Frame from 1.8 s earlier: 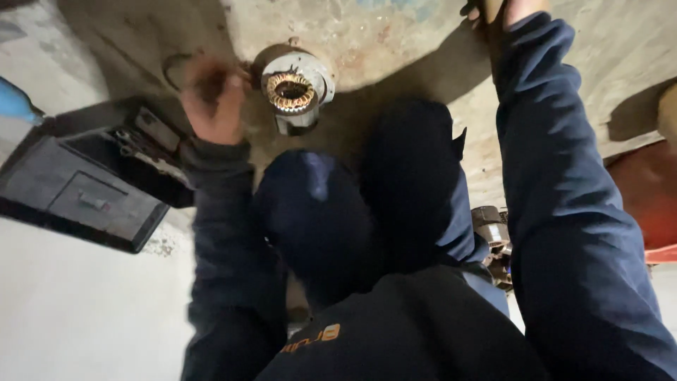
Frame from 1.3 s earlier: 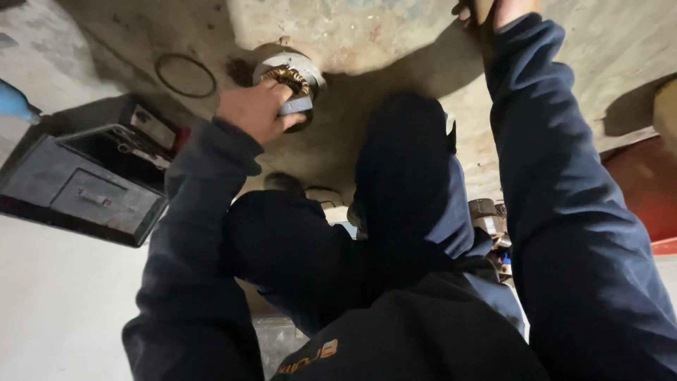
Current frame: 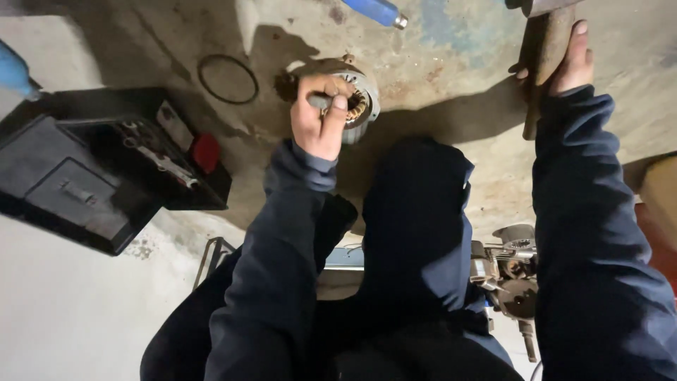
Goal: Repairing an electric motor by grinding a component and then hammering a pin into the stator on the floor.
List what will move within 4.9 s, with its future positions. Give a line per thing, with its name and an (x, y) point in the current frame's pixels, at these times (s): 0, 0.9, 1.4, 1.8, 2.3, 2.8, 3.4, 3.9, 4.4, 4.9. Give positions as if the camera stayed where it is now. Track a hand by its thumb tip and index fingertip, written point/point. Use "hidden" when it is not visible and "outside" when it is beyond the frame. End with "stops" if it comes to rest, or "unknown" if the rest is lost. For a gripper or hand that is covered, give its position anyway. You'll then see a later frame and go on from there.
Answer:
wooden-handled sledge hammer: (554, 34) (554, 30) (548, 34) (550, 33) (549, 33) (483, 150) (606, 263) outside outside (645, 120)
flat steel chisel: (319, 101) (321, 102) (328, 102) (355, 99) (362, 120) (375, 101) (380, 97) (384, 91) (388, 87) (379, 105)
left hand: (344, 100)/(336, 95) (340, 98)/(336, 91) (345, 98)/(339, 96) (366, 101)/(360, 90) (371, 113)/(360, 107) (376, 104)/(366, 79) (386, 108)/(370, 78) (386, 109)/(373, 82) (386, 106)/(373, 87) (384, 104)/(372, 95)
right hand: (588, 34)/(545, 35) (583, 27)/(540, 35) (580, 27)/(538, 36) (579, 27)/(536, 40) (581, 26)/(537, 37) (474, 170)/(503, 145) (545, 244)/(529, 204) (569, 182)/(588, 152) (535, 187)/(545, 175) (623, 149)/(594, 158)

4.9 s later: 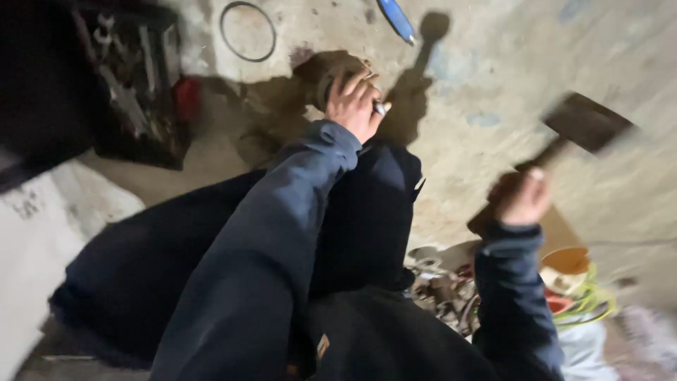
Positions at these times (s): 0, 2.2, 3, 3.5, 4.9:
wooden-handled sledge hammer: (559, 146) (469, 122) stops
flat steel chisel: (379, 107) (302, 54) (346, 101) (362, 93) (355, 89)
motor stator with copper windings: hidden (348, 114) (351, 113) (351, 110) (359, 102)
left hand: (383, 107)/(375, 98) (325, 71)/(320, 60) (358, 109)/(363, 97) (370, 105)/(371, 97) (363, 89)/(362, 69)
right hand: (536, 170)/(517, 176) (323, 126)/(376, 102) (334, 128)/(376, 94) (330, 124)/(379, 90) (331, 137)/(382, 92)

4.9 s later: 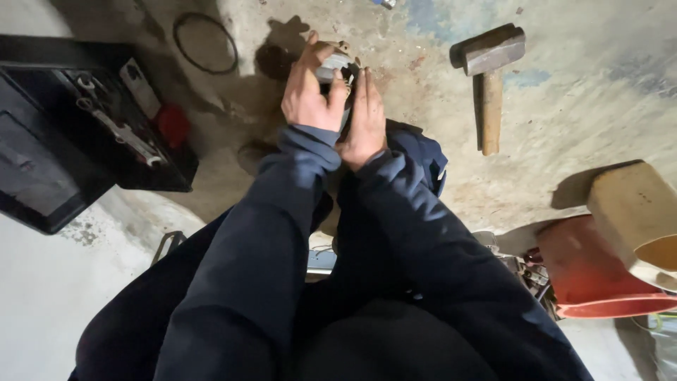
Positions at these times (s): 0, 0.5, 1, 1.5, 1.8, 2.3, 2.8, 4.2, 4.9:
wooden-handled sledge hammer: (492, 78) (491, 70) (438, 59) outside (425, 66) (404, 85) (553, 26) (474, 81) (468, 76)
flat steel chisel: (326, 76) (332, 79) (343, 67) (351, 68) (353, 65) (355, 67) (343, 69) (343, 102) (255, 42)
motor stator with copper windings: (345, 87) hidden hidden hidden hidden hidden hidden (331, 91) (331, 91)
left hand: (336, 74)/(328, 50) (344, 76)/(334, 51) (349, 72)/(337, 52) (357, 77)/(343, 54) (359, 72)/(338, 45) (359, 77)/(341, 54) (348, 74)/(333, 52) (337, 127)/(341, 90) (274, 59)/(271, 36)
right hand: (321, 133)/(366, 70) (474, 98)/(501, 78) (421, 125)/(437, 95) (533, 112)/(561, 61) (439, 126)/(461, 94) (417, 146)/(436, 116) (494, 97)/(517, 70) (451, 115)/(456, 108) (472, 95)/(455, 103)

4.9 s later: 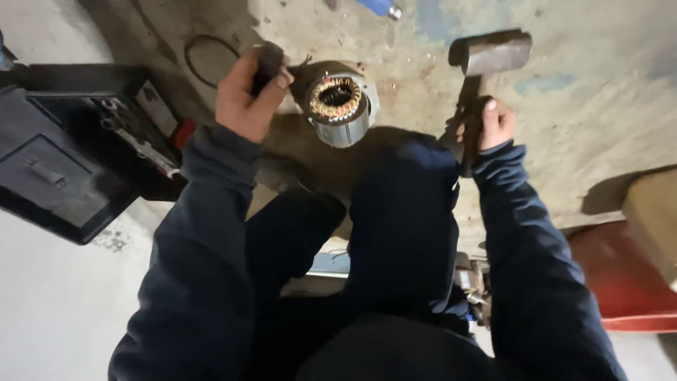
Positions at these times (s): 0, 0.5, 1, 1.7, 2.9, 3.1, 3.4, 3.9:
wooden-handled sledge hammer: (487, 80) (502, 86) (500, 91) (497, 81) outside (424, 94) (493, 99) (474, 109)
flat steel chisel: (268, 66) (282, 88) (321, 85) (334, 92) (361, 76) (364, 85) (357, 97) (302, 112)
left hand: (286, 80)/(282, 58) (293, 90)/(292, 67) (331, 91)/(332, 76) (352, 86)/(338, 66) (369, 82)/(352, 58) (371, 84)/(354, 65) (371, 89)/(357, 84) (323, 121)/(318, 96)
right hand: (492, 99)/(473, 107) (522, 80)/(487, 88) (519, 85)/(483, 95) (519, 81)/(489, 86) (463, 154)/(513, 104) (426, 142)/(452, 128) (466, 139)/(476, 139) (463, 135)/(467, 138)

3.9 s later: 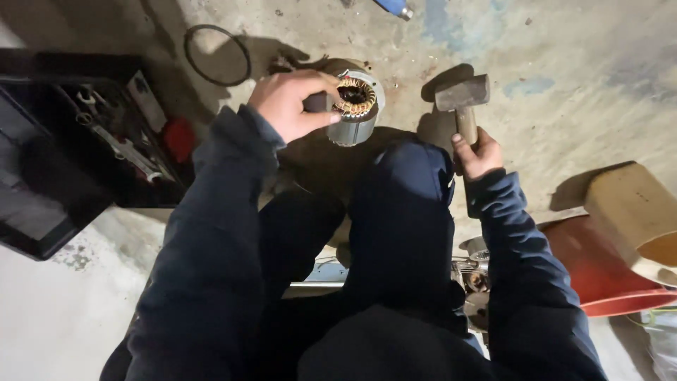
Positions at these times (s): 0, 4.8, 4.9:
wooden-handled sledge hammer: (464, 110) (478, 106) (478, 106)
flat steel chisel: (318, 103) (357, 84) (352, 81)
left hand: (340, 112)/(335, 87) (371, 78)/(362, 63) (366, 76)/(353, 52)
right hand: (455, 134)/(458, 138) (536, 32)/(566, 7) (523, 64)/(544, 46)

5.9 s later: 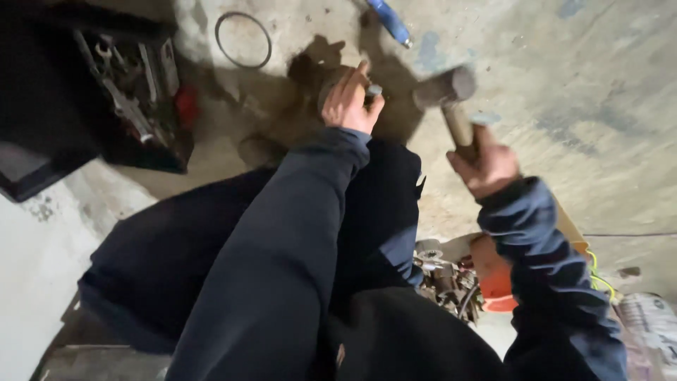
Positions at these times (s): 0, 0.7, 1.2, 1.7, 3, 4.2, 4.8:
wooden-handled sledge hammer: (453, 110) (598, 139) (631, 161) (540, 111) (475, 123) stops
flat steel chisel: (373, 93) (373, 93) (380, 88) (371, 98) (299, 127) (304, 127) (313, 116)
motor stator with copper windings: hidden hidden hidden hidden (342, 133) (345, 119) (347, 112)
left hand: (376, 94)/(364, 70) (379, 97)/(368, 83) (383, 95)/(370, 79) (373, 94)/(364, 80) (324, 138)/(316, 124) (333, 136)/(321, 113) (344, 126)/(324, 109)
right hand: (450, 155)/(469, 126) (480, 141)/(498, 127) (490, 146)/(517, 118) (495, 143)/(518, 126) (334, 174)/(365, 137) (345, 143)/(369, 112) (354, 133)/(370, 112)

